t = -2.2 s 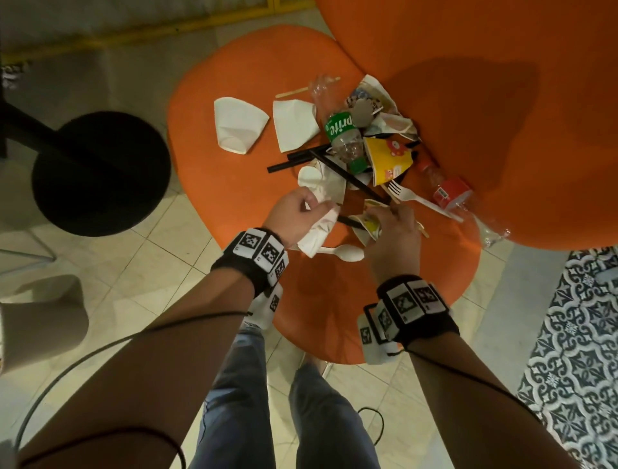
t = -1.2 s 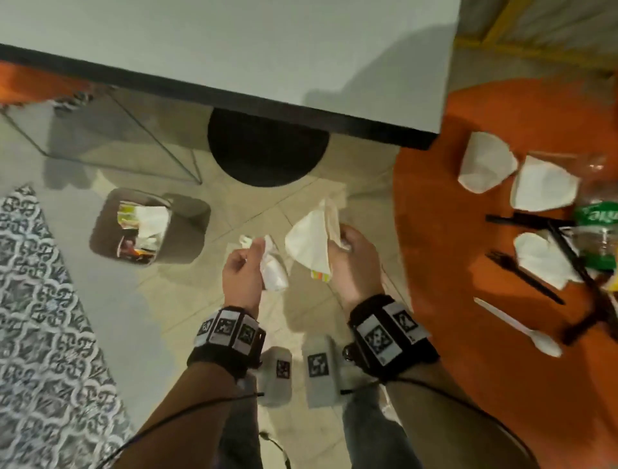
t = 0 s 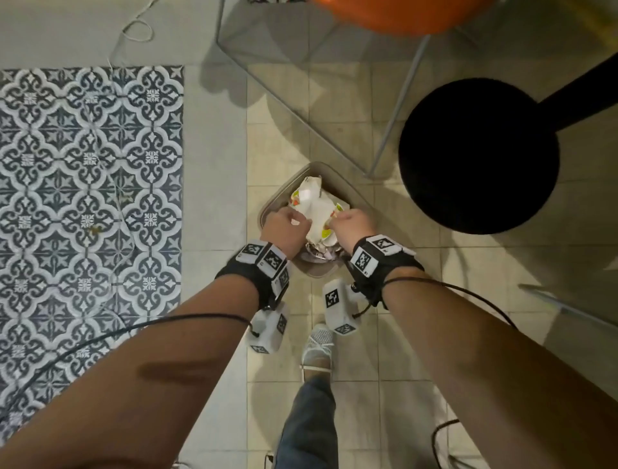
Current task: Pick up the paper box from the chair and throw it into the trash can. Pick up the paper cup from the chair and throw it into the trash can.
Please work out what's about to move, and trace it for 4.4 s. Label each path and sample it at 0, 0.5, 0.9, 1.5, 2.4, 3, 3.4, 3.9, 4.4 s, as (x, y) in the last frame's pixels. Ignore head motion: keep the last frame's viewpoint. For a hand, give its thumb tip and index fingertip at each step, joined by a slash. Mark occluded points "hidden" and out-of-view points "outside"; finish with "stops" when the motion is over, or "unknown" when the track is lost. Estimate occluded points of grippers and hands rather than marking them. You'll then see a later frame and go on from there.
flattened white paper cups: outside outside outside outside outside outside outside outside (495, 380)
crushed white paper cup: outside outside outside outside outside outside outside outside (606, 433)
left hand: (308, 217)/(304, 222) (527, 310)/(524, 309) outside outside outside outside outside outside (511, 388)/(502, 384)
right hand: (328, 222)/(331, 221) (554, 320)/(562, 302) outside outside outside outside outside outside outside

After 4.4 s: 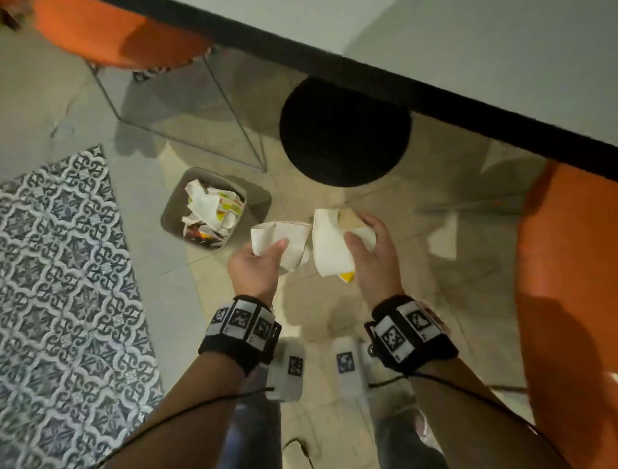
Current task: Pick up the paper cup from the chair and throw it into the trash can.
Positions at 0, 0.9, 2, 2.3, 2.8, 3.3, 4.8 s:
flattened white paper cups: (282, 244) (184, 200) hidden hidden hidden hidden hidden
crushed white paper cup: (337, 242) (185, 190) hidden hidden hidden hidden hidden
crushed yellow paper cup: (348, 274) (224, 206) (227, 215) stops
left hand: (290, 243)/(285, 243) (190, 206)/(178, 205) outside outside outside outside outside
right hand: (351, 236)/(357, 213) (193, 197)/(213, 185) outside outside outside outside outside

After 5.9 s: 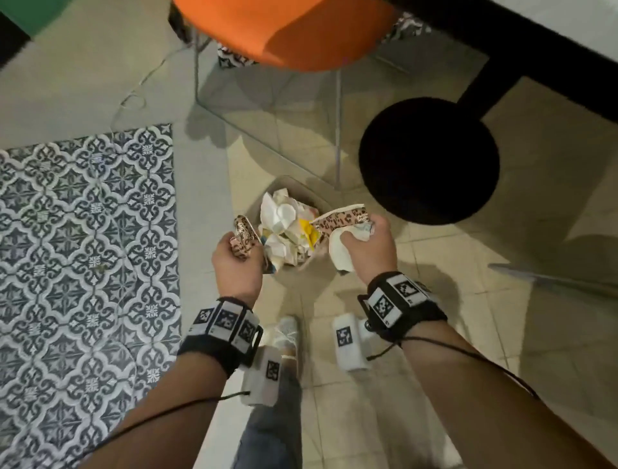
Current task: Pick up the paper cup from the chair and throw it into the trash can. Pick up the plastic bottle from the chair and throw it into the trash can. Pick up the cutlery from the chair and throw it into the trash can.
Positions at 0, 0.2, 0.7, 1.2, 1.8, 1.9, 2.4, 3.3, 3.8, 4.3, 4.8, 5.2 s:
leopard-print paper cup with logo: (244, 237) (238, 204) (272, 234) (275, 234) (269, 232) stops
white and pale blue paper cup: (346, 247) (316, 207) (301, 223) (311, 226) (330, 223) stops
flattened leopard-print paper cup: (339, 219) (313, 188) (304, 207) (305, 204) (305, 204) (305, 204) (305, 204) (305, 204) (305, 204) hidden hidden hidden
green-label Sprite bottle: outside outside outside outside outside outside outside outside (395, 292) (282, 234) (284, 243) (283, 240)
red-label plastic bottle: outside outside outside outside outside outside outside outside (498, 307) (279, 176) (270, 195) (286, 187)
left hand: (260, 245)/(249, 233) (250, 208)/(229, 198) (261, 233)/(255, 209) (269, 237)/(263, 211) (561, 352)/(566, 322) outside outside outside (399, 320)/(365, 295) (293, 244)/(274, 239) (283, 265)/(281, 243) (291, 252)/(284, 217)
right hand: (345, 234)/(362, 217) (311, 198)/(329, 182) (300, 225)/(306, 204) (302, 237)/(319, 200) (575, 333)/(600, 301) outside outside outside (478, 342)/(497, 302) (289, 197)/(296, 178) (279, 205)/(286, 193) (296, 219)/(324, 173)

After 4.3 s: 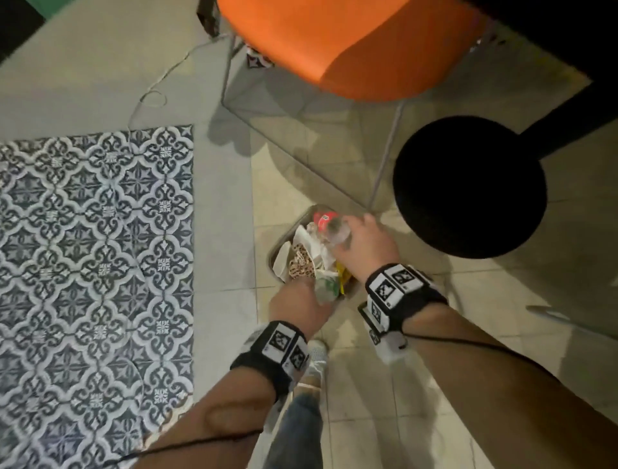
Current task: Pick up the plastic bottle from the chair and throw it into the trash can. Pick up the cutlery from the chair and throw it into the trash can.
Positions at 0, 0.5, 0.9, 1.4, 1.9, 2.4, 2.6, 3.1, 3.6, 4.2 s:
green-label Sprite bottle: (326, 287) (327, 288) (326, 289) (311, 288) stops
red-label plastic bottle: (331, 226) (320, 234) (339, 231) (334, 235) stops
left hand: (337, 299)/(313, 286) (316, 307)/(313, 280) (329, 298)/(321, 256) (554, 409)/(555, 377) outside outside outside outside outside outside
right hand: (336, 245)/(344, 220) (315, 240)/(323, 225) (336, 262)/(371, 211) (577, 426)/(611, 393) outside outside outside outside outside outside

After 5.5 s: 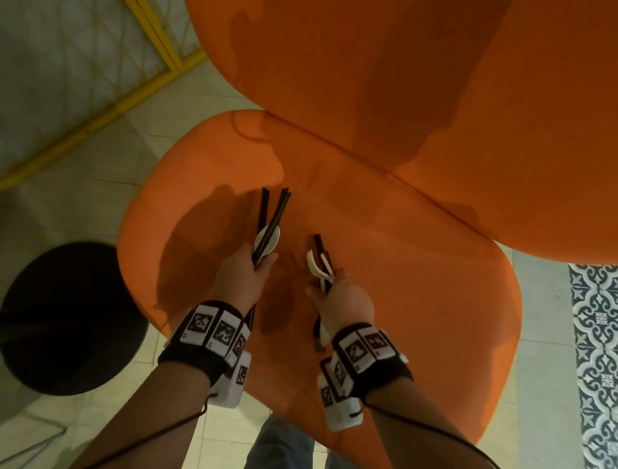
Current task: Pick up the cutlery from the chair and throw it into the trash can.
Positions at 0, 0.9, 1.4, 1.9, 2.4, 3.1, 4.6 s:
white plastic spoon and black straws: (265, 240) outside outside outside outside outside outside
bunch of plastic forks and other cutlery: (323, 273) (209, 427) outside outside outside outside outside
left hand: (275, 250)/(266, 250) outside outside outside outside outside outside
right hand: (312, 286)/(335, 279) (189, 405)/(210, 424) outside outside outside outside outside

